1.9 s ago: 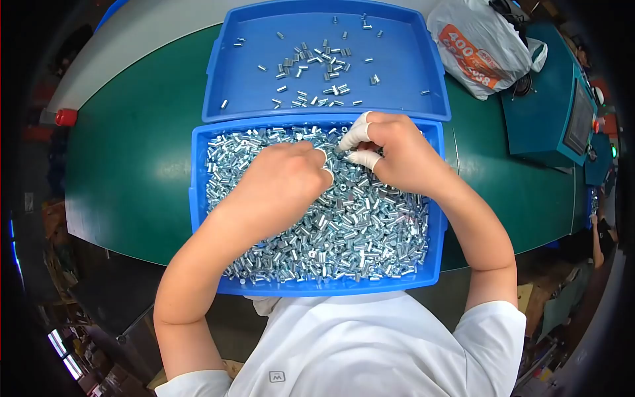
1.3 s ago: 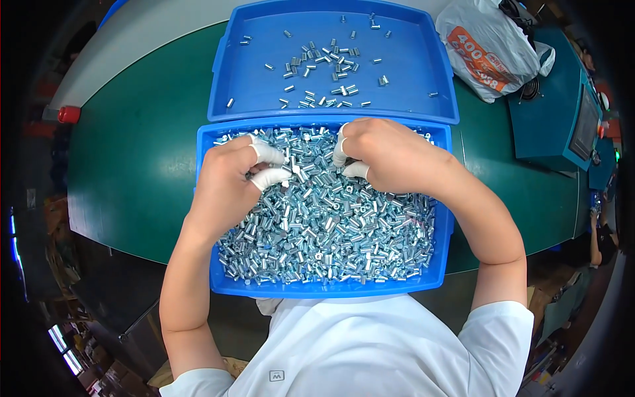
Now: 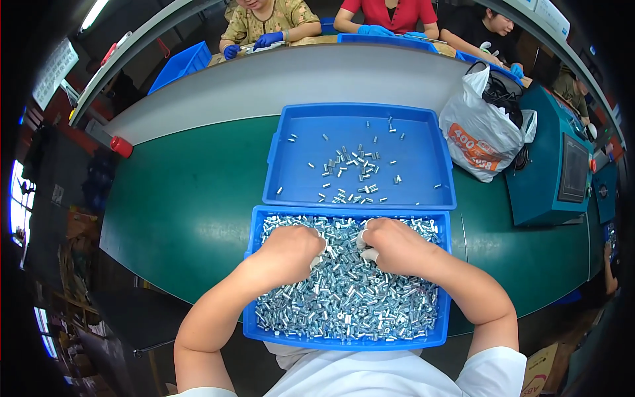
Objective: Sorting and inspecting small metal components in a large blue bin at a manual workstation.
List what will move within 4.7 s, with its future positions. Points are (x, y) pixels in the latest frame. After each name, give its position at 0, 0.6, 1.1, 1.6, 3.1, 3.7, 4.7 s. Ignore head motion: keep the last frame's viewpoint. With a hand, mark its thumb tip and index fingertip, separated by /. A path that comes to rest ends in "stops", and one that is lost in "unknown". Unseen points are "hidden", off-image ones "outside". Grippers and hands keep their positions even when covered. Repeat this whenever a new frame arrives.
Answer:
bunch of small silver metal sleeves: hidden hidden hidden hidden (365, 250) (365, 271) (373, 288)
left hand: (303, 260)/(310, 255) (320, 263)/(319, 254) (303, 250)/(306, 240) (308, 262)/(312, 256) (359, 260)/(361, 248) (357, 280)/(360, 266) (362, 294)/(361, 281)
right hand: (375, 253)/(367, 247) (381, 253)/(371, 250) (363, 253)/(362, 247) (363, 261)/(355, 251) (368, 254)/(363, 245) (368, 276)/(367, 263) (373, 300)/(374, 282)

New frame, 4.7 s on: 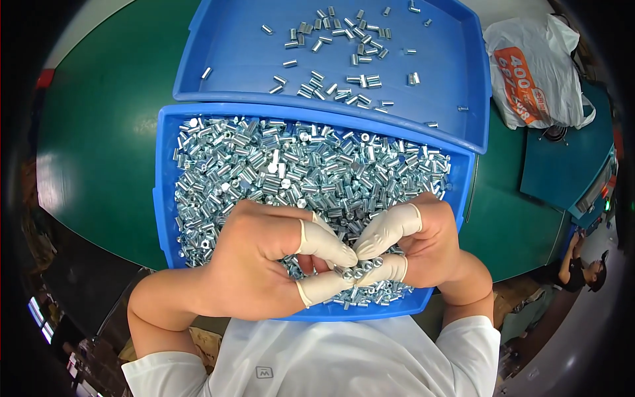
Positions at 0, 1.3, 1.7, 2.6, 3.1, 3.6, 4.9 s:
bunch of small silver metal sleeves: (362, 269) (362, 274) (364, 274) (338, 82) hidden hidden hidden
left hand: (344, 278)/(346, 262) (342, 278)/(351, 262) (342, 277)/(353, 262) (319, 94)/(320, 65) (254, 235)/(259, 198) (271, 258)/(290, 222) (265, 230)/(272, 215)
right hand: (359, 283)/(363, 256) (360, 284)/(365, 259) (361, 284)/(365, 260) (358, 98)/(356, 62) (373, 242)/(368, 215) (354, 264)/(345, 232) (324, 240)/(323, 229)

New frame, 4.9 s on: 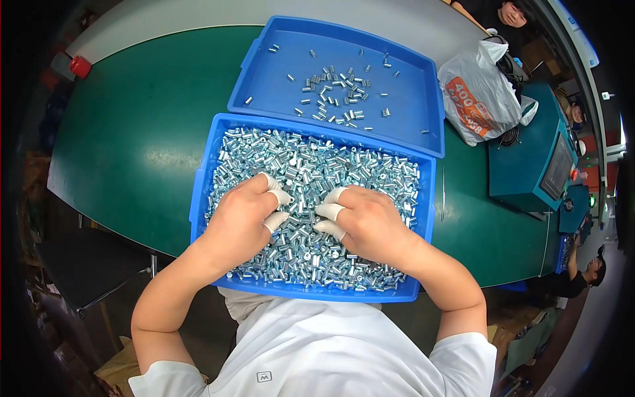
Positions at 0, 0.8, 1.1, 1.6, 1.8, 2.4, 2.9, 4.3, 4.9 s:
bunch of small silver metal sleeves: hidden hidden hidden hidden hidden (321, 213) (317, 221) (331, 187) (345, 203)
left hand: (279, 215)/(287, 197) (274, 215)/(276, 203) (289, 216)/(296, 204) (273, 226)/(279, 214) (280, 222)/(280, 212) (295, 228)/(298, 217) (293, 228)/(289, 221) (322, 197)/(326, 179) (336, 213)/(338, 192)
right hand: (325, 224)/(324, 213) (320, 224)/(320, 213) (320, 227)/(319, 215) (317, 226)/(317, 215) (317, 227)/(312, 220) (327, 219)/(325, 209) (329, 224)/(327, 214) (341, 192)/(337, 178) (350, 211)/(347, 193)

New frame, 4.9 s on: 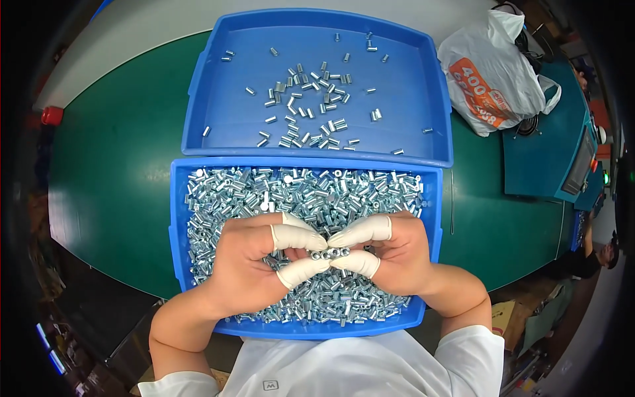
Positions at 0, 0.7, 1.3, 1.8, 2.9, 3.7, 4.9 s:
bunch of small silver metal sleeves: (329, 253) (342, 273) (341, 272) (346, 270) (333, 271) (334, 242) hidden
left hand: (319, 266)/(319, 245) (325, 278)/(333, 258) (326, 284)/(332, 259) (331, 279)/(336, 257) (324, 282)/(325, 261) (323, 257)/(324, 235) (272, 273)/(278, 236)
right hand: (337, 260)/(331, 241) (343, 280)/(343, 261) (342, 279)/(342, 257) (347, 279)/(347, 258) (340, 277)/(336, 257) (337, 256)/(333, 235) (363, 260)/(364, 230)

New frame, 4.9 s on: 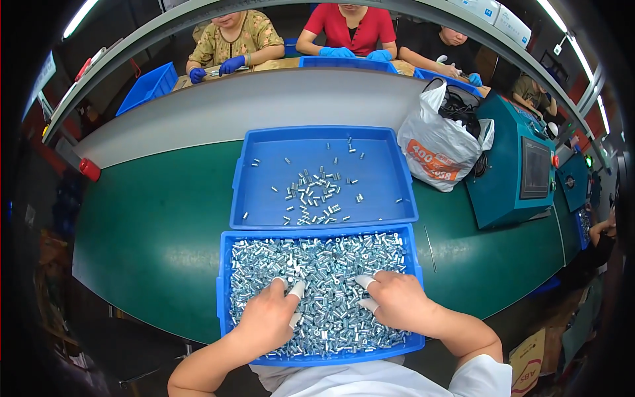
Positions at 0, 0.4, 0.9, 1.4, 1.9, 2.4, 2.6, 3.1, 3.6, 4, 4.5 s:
left hand: (295, 316)/(299, 287) (293, 309)/(300, 287) (295, 302)/(310, 286) (328, 289)/(335, 275) (320, 293)/(333, 279) (324, 294)/(332, 285) (321, 280)/(323, 272) (315, 298)/(318, 289) (323, 297)/(326, 290) (327, 291)/(325, 281) (326, 287)/(324, 275)
right hand: (365, 302)/(362, 279) (373, 293)/(376, 268) (363, 295)/(367, 274) (363, 292)/(362, 275) (359, 292)/(355, 276) (364, 292)/(368, 281) (365, 290)/(368, 282) (372, 283)/(371, 275) (361, 283)/(359, 274) (349, 275)/(346, 271) (331, 279)/(326, 275)

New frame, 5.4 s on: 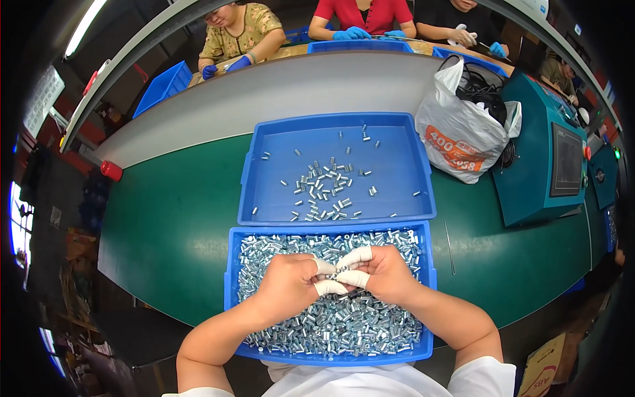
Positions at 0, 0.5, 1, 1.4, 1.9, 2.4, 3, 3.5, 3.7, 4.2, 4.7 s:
bunch of small silver metal sleeves: (336, 273) (341, 258) (340, 270) (338, 277) (347, 280) (353, 277) (354, 270) (348, 278) (343, 282) (347, 295) (349, 304)
left hand: (340, 288)/(335, 272) (339, 270)/(337, 255) (334, 281)/(337, 268) (331, 285)/(335, 271) (340, 290)/(343, 276) (343, 285)/(346, 272) (345, 280)/(349, 266) (340, 286)/(342, 274) (335, 291)/(337, 278) (334, 301)/(338, 285) (333, 312)/(335, 298)
right hand: (340, 274)/(335, 267) (345, 262)/(338, 252) (344, 274)/(338, 264) (340, 283)/(337, 271) (350, 287)/(348, 274) (357, 283)/(355, 270) (358, 275)/(353, 263) (350, 287)/(349, 274) (347, 293)/(344, 276) (348, 300)/(347, 287) (350, 313)/(352, 297)

